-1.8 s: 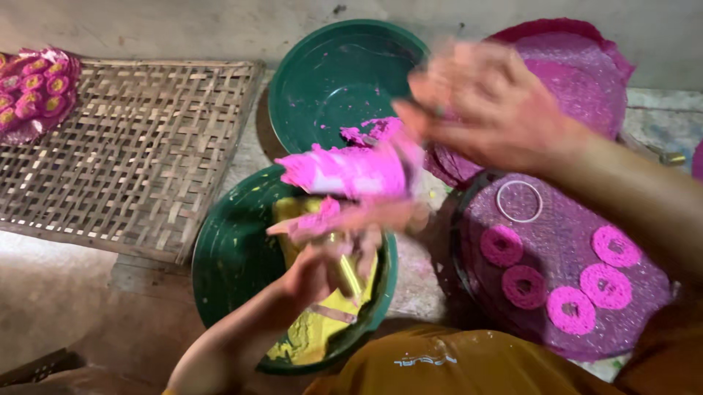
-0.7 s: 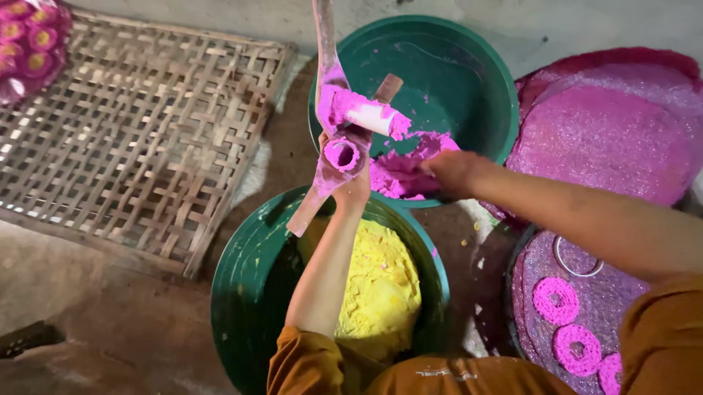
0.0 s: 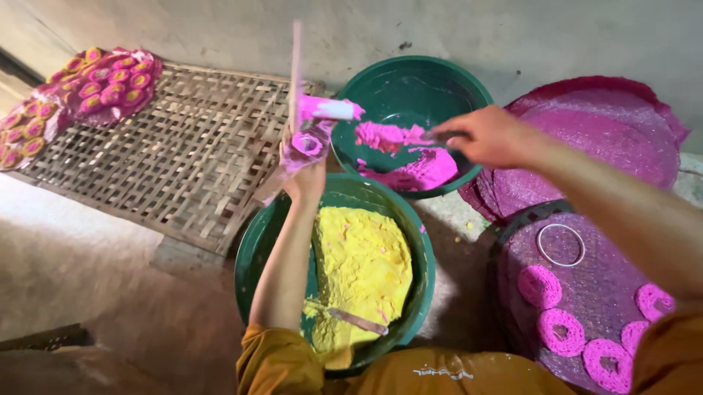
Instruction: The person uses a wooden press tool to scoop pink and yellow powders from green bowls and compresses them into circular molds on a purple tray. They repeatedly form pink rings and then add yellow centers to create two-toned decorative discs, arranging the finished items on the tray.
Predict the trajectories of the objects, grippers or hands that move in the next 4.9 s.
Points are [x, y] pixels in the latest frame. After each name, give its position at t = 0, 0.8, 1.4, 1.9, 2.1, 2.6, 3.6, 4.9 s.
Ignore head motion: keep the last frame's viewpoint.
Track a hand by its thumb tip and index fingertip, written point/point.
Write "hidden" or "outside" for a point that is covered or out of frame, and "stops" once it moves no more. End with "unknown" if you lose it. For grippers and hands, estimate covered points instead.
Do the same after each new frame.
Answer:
wooden dough press with brass nozzle: [306, 132] [382, 213] [405, 237] [441, 271] [428, 274] [386, 241] [335, 160] [620, 361]
wooden spatula with pink dough: [423, 137] [540, 248] [570, 284] [571, 327] [580, 324] [518, 277] [465, 207] [497, 186]
left hand: [326, 143]/[300, 130] [408, 238]/[399, 222] [427, 262]/[422, 248] [450, 289]/[449, 269] [437, 281]/[435, 242] [419, 249]/[404, 230] [355, 174]/[339, 161] [592, 381]/[616, 359]
right hand: [450, 146]/[431, 133] [596, 262]/[566, 247] [628, 305]/[587, 274] [583, 331]/[552, 306] [622, 334]/[576, 299] [581, 301]/[549, 264] [487, 228]/[470, 206] outside/[694, 352]

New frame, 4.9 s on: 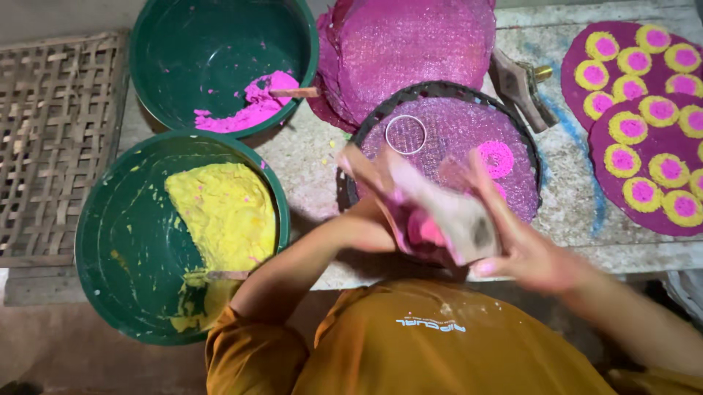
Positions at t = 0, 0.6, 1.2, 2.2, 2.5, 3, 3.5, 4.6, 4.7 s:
wooden dough press with brass nozzle: [434, 217] [543, 177] [520, 168] [420, 171] [403, 176] [411, 163] [420, 169] [579, 167] [591, 172]
white ring mold: [405, 134] [405, 134] [394, 191] [385, 192] [385, 192] [385, 192] [385, 192] [425, 175] [441, 172]
left hand: [424, 242]/[439, 215] [366, 157]/[359, 145] [391, 232]/[398, 210] [327, 137]/[342, 122] [317, 142]/[327, 136] [332, 117]/[343, 118] [342, 132]/[353, 131] [423, 204]/[414, 145] [438, 200]/[434, 138]
right hand: [484, 254]/[477, 185] [537, 251]/[515, 201] [524, 242]/[497, 205] [465, 181]/[461, 204] [440, 187]/[439, 225] [443, 180]/[448, 199] [451, 184]/[469, 207] [612, 224]/[559, 193] [625, 230]/[569, 196]

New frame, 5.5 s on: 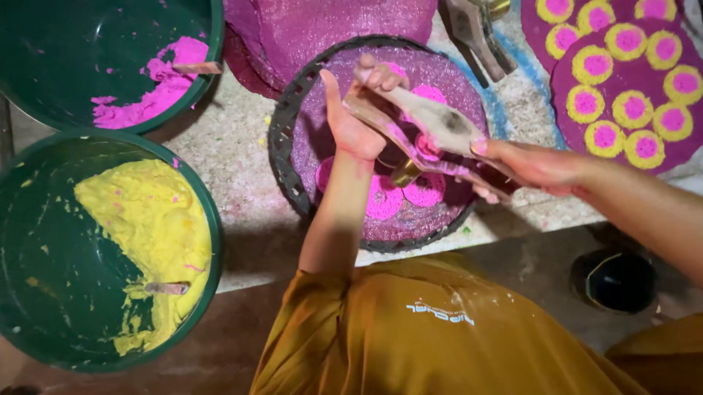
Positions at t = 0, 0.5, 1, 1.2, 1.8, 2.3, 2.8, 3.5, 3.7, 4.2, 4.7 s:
wooden dough press with brass nozzle: [434, 132] [410, 121] [390, 114] [395, 119] [413, 98] [480, 94] [546, 121] [381, 217] [320, 332] [216, 357] [102, 162]
white ring mold: [395, 150] [395, 150] [395, 150] [395, 150] [395, 150] [394, 147] [360, 123] [350, 126] stops
left hand: [318, 72]/[367, 61] [312, 86]/[336, 93] [290, 69]/[316, 81] [300, 83]/[323, 91] [357, 89]/[393, 105] [390, 175]/[383, 105] [367, 153]/[342, 86] [374, 223]/[365, 182] [343, 341]/[354, 301] [192, 350]/[195, 327] [134, 208]/[147, 194]
right hand: [476, 143]/[478, 184] [444, 129]/[457, 158] [421, 127]/[428, 130] [426, 127]/[436, 148] [447, 115]/[446, 117] [518, 145]/[479, 138] [566, 182]/[516, 160] [427, 260]/[424, 204] [386, 326]/[374, 268] [251, 389]/[259, 346] [76, 47]/outside

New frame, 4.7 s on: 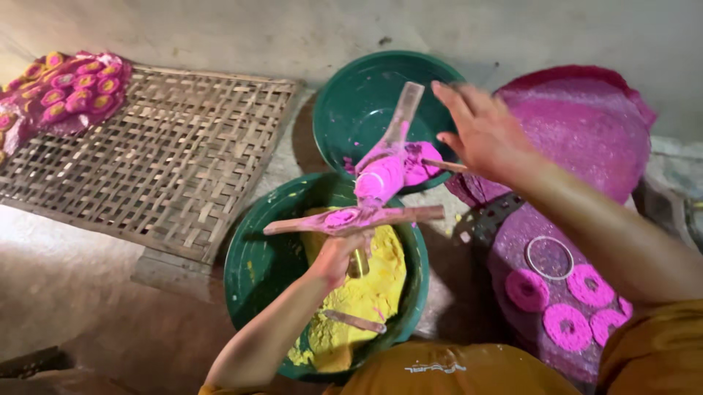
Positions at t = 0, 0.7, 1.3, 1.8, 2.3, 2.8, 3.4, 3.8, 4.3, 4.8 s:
wooden dough press with brass nozzle: [362, 200] [347, 184] [381, 218] [340, 213] [324, 205] [303, 196] [332, 203] [327, 186] [369, 213] [345, 234]
wooden spatula with pink dough: [443, 165] [435, 189] [430, 222] [391, 221] [393, 230] [410, 248] [408, 209] [372, 262] [434, 246] [441, 245]
left hand: [365, 241]/[371, 234] [354, 221]/[353, 215] [389, 234]/[374, 190] [356, 236]/[340, 212] [348, 232]/[336, 213] [332, 226]/[325, 214] [356, 225]/[339, 199] [345, 202]/[315, 174] [369, 218]/[346, 183] [368, 258]/[362, 234]
right hand: [444, 140]/[441, 91] [481, 216]/[467, 190] [459, 232]/[428, 217] [458, 256]/[416, 216] [428, 255]/[413, 254] [438, 262]/[440, 281] [443, 244]/[432, 215] [412, 276]/[394, 249] [454, 249]/[439, 240] [481, 252]/[457, 242]

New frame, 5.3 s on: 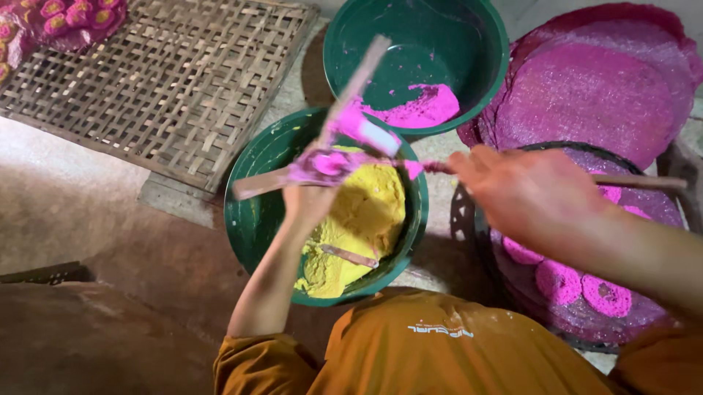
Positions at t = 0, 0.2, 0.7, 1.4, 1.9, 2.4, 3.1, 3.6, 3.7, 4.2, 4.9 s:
wooden dough press with brass nozzle: [332, 154] [344, 134] [343, 101] [272, 95] [518, 213] [598, 300] outside [633, 281] [617, 293] [620, 242] [609, 241]
wooden spatula with pink dough: [450, 168] [380, 154] [384, 160] [447, 108] [458, 124] stops
round black tray with purple mesh: [582, 244] [582, 244] [582, 244] [582, 244] [582, 244] [582, 244] [558, 243] [567, 242] stops
left hand: [352, 167]/[347, 153] [358, 155]/[336, 119] [352, 123]/[342, 98] [296, 129]/[286, 112] [485, 249]/[492, 210] [596, 332]/[613, 304] [475, 192]/[476, 177] [512, 197]/[548, 197] [540, 193]/[599, 177] [549, 180]/[563, 165] [532, 174]/[546, 173]
right hand: [473, 187]/[451, 167] [410, 185]/[392, 146] [407, 178]/[393, 153] [464, 116]/[447, 102] [616, 180]/[616, 116] [612, 325]/[646, 287] [702, 383]/[689, 337] outside/[612, 332] [700, 332]/[611, 344] [671, 270]/[634, 287] [646, 269]/[634, 310]

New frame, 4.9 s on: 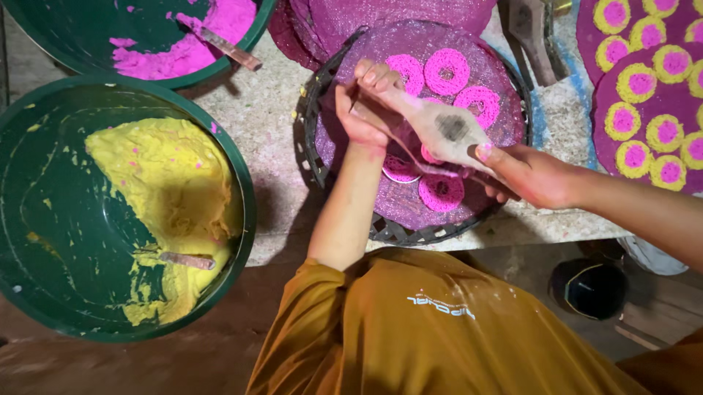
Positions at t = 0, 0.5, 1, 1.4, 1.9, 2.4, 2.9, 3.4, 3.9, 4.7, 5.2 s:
wooden dough press with brass nozzle: [442, 132] [423, 131] [560, 130] [581, 162] [576, 167] [578, 169] [457, 153] [357, 141] [368, 131] [365, 121] [385, 92]
white ring mold: [401, 162] [401, 162] [408, 159] [410, 162] [406, 162] [362, 159] [355, 164] stops
left hand: [343, 83]/[357, 76] [332, 68]/[343, 69] [409, 169]/[391, 105] [406, 189]/[399, 124] [410, 191]/[397, 129] [373, 187]/[347, 125] [338, 141]/[356, 90] [229, 118]/[262, 125] [255, 106]/[280, 114] [249, 90]/[280, 96] [319, 144]/[314, 121]
right hand: [481, 148]/[485, 188] [460, 152]/[467, 189] [622, 176]/[557, 179] [632, 219]/[556, 192] [627, 222]/[556, 193] [619, 222]/[551, 203] [499, 186]/[468, 197] [398, 151]/[427, 179] [402, 142]/[413, 144] [401, 131]/[409, 129] [421, 114]/[413, 121]

